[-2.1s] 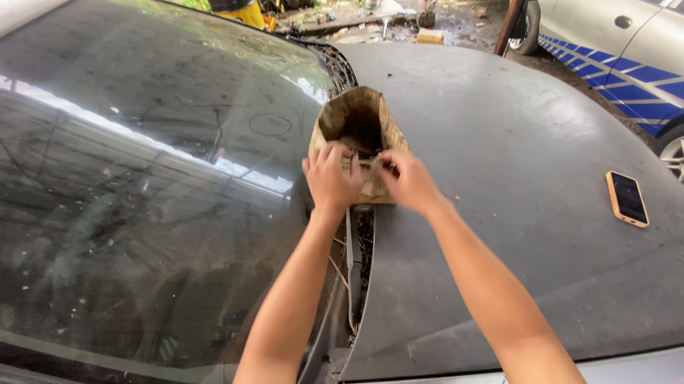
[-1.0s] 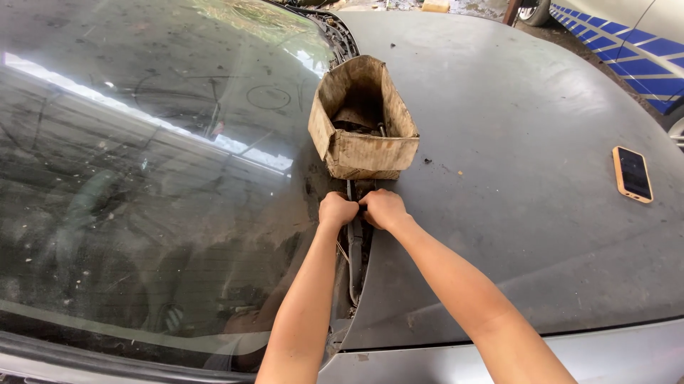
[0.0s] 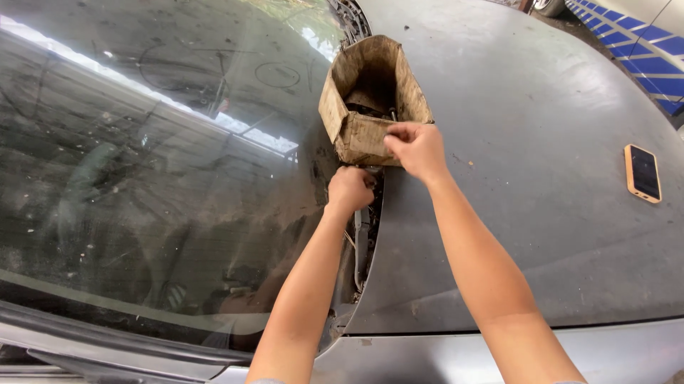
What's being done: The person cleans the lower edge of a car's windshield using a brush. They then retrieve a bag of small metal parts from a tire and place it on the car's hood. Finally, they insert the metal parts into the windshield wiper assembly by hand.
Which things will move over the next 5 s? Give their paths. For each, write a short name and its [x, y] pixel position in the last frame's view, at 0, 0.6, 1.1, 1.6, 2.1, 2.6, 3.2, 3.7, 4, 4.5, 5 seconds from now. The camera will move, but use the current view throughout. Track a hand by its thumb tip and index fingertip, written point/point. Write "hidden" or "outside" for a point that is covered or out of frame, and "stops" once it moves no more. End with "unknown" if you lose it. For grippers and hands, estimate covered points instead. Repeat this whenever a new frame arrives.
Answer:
short silver bolt: hidden hidden hidden hidden hidden hidden hidden [388, 156] [395, 100] hidden hidden
left hand: [366, 190]/[370, 184] [371, 192]/[371, 191] [370, 187]/[367, 181] [372, 133]/[365, 134] [365, 122]/[365, 122] [361, 184]/[360, 181] [356, 179]/[359, 178] [362, 183]/[360, 182] [359, 183]/[358, 175] [352, 184]/[355, 176] [352, 184]/[353, 175]
right hand: [388, 142]/[387, 131] [410, 137]/[406, 137] [388, 186]/[386, 179] [375, 204]/[377, 195] [376, 191]/[379, 193] [381, 193]/[375, 188] [375, 178]/[372, 173] [392, 149]/[385, 152] [407, 91]/[414, 81] [378, 187]/[375, 185] [366, 179]/[369, 177]

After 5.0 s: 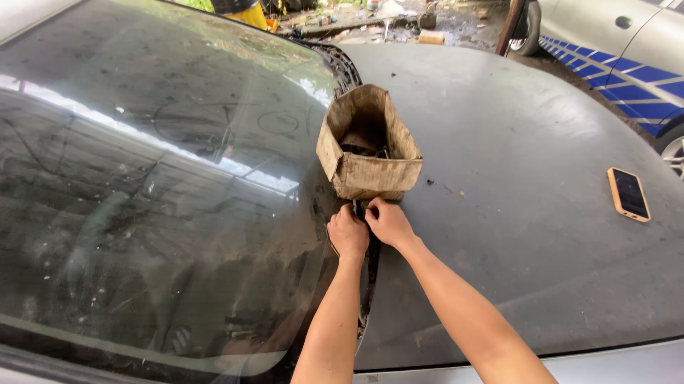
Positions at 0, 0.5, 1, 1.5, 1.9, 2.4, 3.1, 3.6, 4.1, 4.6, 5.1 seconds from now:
long metal bolt: [352, 276] [352, 276] [352, 276] [352, 276] [352, 276] [352, 276] [349, 275] [367, 135] hidden hidden hidden
thin metal rod: hidden hidden hidden hidden [342, 233] [335, 189] [388, 137] hidden hidden hidden hidden
left hand: [353, 218]/[354, 210] [353, 221]/[355, 213] [353, 224]/[354, 213] [351, 250]/[352, 236] [328, 234]/[326, 231] [332, 201]/[329, 202] [335, 266]/[334, 256] [354, 145]/[352, 156] [359, 170]/[357, 166] [348, 242]/[348, 245] [351, 244]/[350, 232]
right hand: [365, 212]/[369, 211] [388, 143]/[398, 138] [379, 235]/[376, 229] [373, 225]/[372, 228] [383, 159]/[376, 155] [361, 184]/[347, 178] [371, 149]/[376, 143] [387, 139]/[403, 110] [374, 239]/[370, 228] [369, 235]/[370, 232] [384, 144]/[383, 143]

